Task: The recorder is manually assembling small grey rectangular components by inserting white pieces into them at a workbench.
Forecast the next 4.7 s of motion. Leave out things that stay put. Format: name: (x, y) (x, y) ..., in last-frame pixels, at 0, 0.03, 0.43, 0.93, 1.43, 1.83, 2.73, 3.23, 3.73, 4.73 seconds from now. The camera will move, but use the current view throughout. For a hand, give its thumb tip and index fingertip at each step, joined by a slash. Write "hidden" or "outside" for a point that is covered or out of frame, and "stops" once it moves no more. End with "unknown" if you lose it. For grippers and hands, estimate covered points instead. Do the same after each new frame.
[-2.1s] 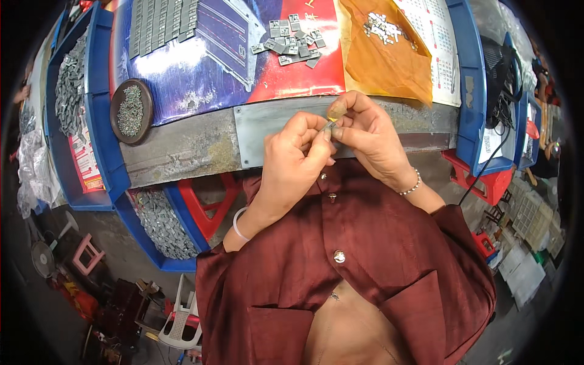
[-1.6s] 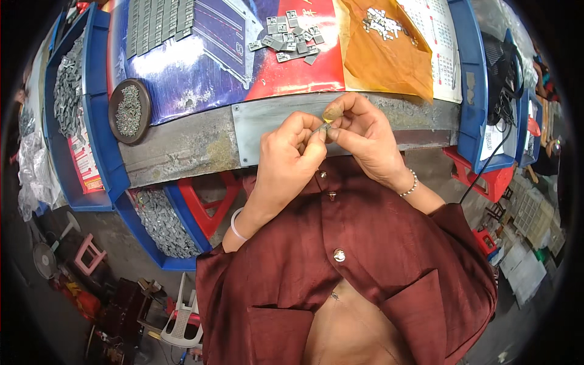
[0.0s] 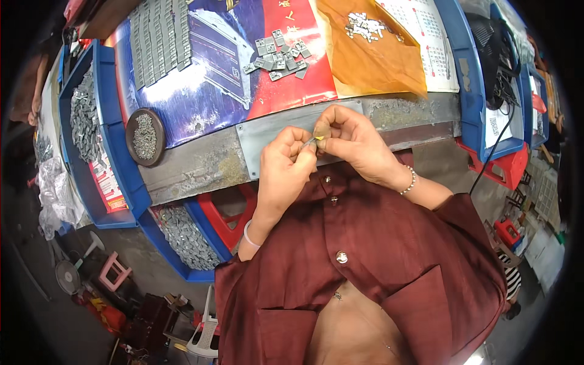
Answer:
small grey rectangular component: (309, 142) (310, 142) (314, 143) (313, 142) (283, 119) (246, 46) outside hidden hidden hidden
small grey rectangular component: (264, 64) (264, 64) (264, 64) (264, 64) (264, 64) (264, 64) (264, 64) (264, 59) (248, 105) (313, 123)
left hand: (311, 146)/(312, 144) (312, 145)/(313, 145) (312, 144)/(315, 145) (309, 145)/(314, 134) (283, 139)/(275, 107) (255, 146)/(236, 133) (249, 149)/(234, 137) (243, 142)/(234, 131) (243, 147)/(230, 127) (308, 130)/(306, 114)
right hand: (321, 145)/(323, 132) (322, 145)/(322, 132) (328, 147)/(322, 128) (327, 145)/(318, 127) (314, 121)/(296, 110) outside outside (270, 57)/(262, 47) (263, 111)/(247, 94) (341, 127)/(338, 114)

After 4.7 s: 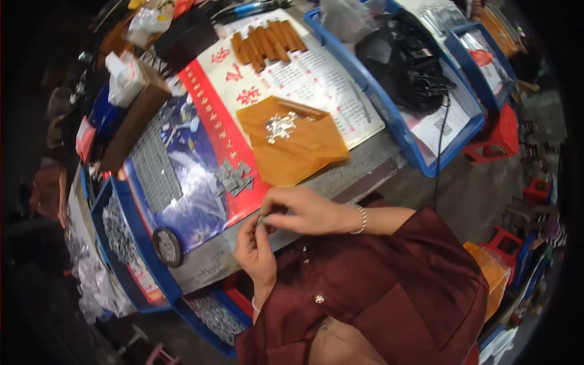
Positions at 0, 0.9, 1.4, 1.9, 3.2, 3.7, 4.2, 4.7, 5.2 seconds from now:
small grey rectangular component: (260, 221) (272, 227) (276, 222) (288, 180) (286, 176) (286, 173) (287, 174) (290, 184) (285, 192)
tiny white insert piece: hidden hidden hidden (280, 160) (279, 162) (279, 159) (282, 161) (285, 169) (277, 183)
left hand: (260, 226)/(256, 215) (269, 226)/(270, 219) (271, 221)/(273, 214) (278, 175)/(280, 167) (278, 168)/(280, 168) (278, 164)/(279, 163) (278, 165)/(280, 164) (280, 174)/(282, 174) (276, 186)/(278, 185)
right hand: (273, 219)/(270, 211) (291, 135)/(288, 129) (288, 134)/(286, 128) (283, 155)/(285, 143) (281, 161)/(282, 150) (280, 156)/(282, 146) (289, 135)/(288, 129) (290, 146)/(289, 140) (278, 178)/(276, 170)

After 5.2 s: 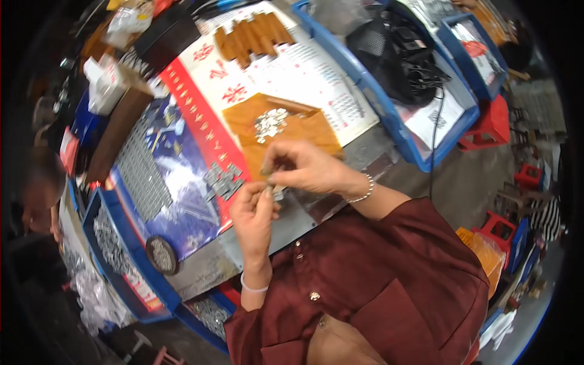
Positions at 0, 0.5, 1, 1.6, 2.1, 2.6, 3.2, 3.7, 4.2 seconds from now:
small grey rectangular component: (278, 194) (262, 192) (256, 191) (258, 188) (256, 190) (257, 190) (262, 190) (258, 190) (256, 191)
left hand: (269, 188)/(271, 187) (259, 196)/(258, 186) (251, 198)/(252, 188) (255, 196)/(255, 186) (258, 195)/(258, 186) (257, 195)/(258, 187) (260, 195)/(261, 186) (258, 195)/(257, 187) (255, 198)/(256, 189)
right hand: (271, 181)/(268, 173) (274, 175)/(272, 167) (271, 179)/(268, 161) (262, 184)/(262, 171) (264, 183)/(259, 179) (261, 182)/(253, 178) (262, 182)/(256, 174) (257, 184)/(252, 177) (257, 181)/(253, 175)

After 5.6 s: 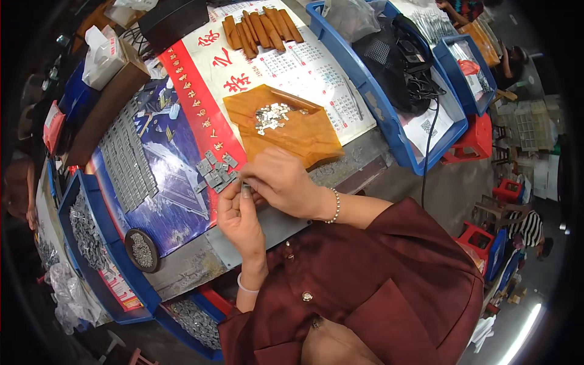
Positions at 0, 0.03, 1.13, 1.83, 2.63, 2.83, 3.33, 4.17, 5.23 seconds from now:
small grey rectangular component: (245, 185) (245, 186) (255, 191) (261, 190) (259, 189) (258, 189) (255, 191) (255, 198) (253, 210)
left hand: (244, 191)/(240, 181) (243, 190)/(241, 181) (255, 193)/(255, 188) (257, 196)/(259, 193) (254, 197)/(259, 190) (253, 196)/(256, 189) (258, 195)/(255, 193) (261, 200)/(257, 199) (250, 217)/(245, 205)
right hand: (253, 181)/(246, 177) (252, 180)/(247, 175) (258, 187)/(251, 172) (265, 182)/(262, 174) (264, 184)/(263, 174) (266, 184)/(261, 178) (258, 190)/(255, 176) (261, 196)/(258, 186) (256, 201)/(251, 189)

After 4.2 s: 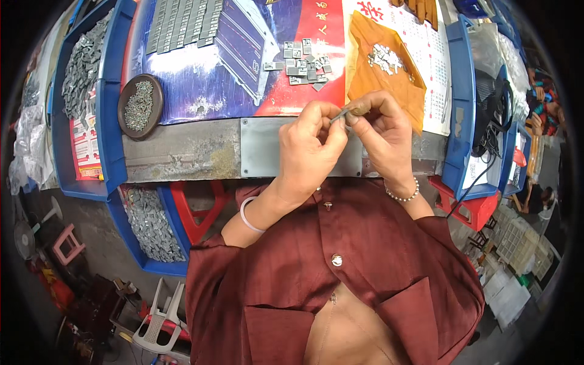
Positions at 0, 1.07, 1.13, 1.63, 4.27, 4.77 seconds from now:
small grey rectangular component: (339, 116) (333, 126) (331, 124) (312, 133) hidden hidden
left hand: (341, 122)/(337, 118) (324, 130)/(323, 115) (322, 130)/(318, 108) (306, 132)/(299, 94) unknown
right hand: (352, 117)/(354, 106) (347, 118)/(346, 104) (345, 119)/(345, 104) (332, 137)/(320, 123) (283, 61)/(276, 53) (260, 72)/(255, 65)

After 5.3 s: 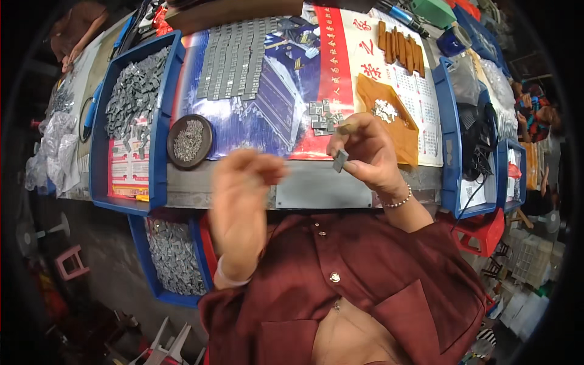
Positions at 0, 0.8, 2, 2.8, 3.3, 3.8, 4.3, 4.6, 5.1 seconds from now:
small grey rectangular component: (340, 161) (365, 170) (370, 169) (369, 171) (369, 170) (370, 169) (370, 168) (371, 170) (370, 179)
tiny white insert piece: hidden hidden hidden hidden (388, 120) (380, 141) (374, 159) (371, 160) (369, 168)
left hand: (238, 190)/(235, 156) (353, 181)/(344, 149) (368, 167)/(358, 147) (366, 169)/(358, 146) (366, 169)/(366, 156) (365, 164)/(370, 164) (366, 156)/(372, 164) (367, 162)/(370, 165) (366, 175)/(366, 173)
right hand: (341, 168)/(340, 129) (369, 171)/(367, 152) (396, 124)/(397, 119) (390, 122)/(391, 119) (393, 121)/(396, 117) (385, 139)/(389, 131) (381, 163)/(383, 155) (383, 157)/(384, 147) (378, 171)/(376, 161)

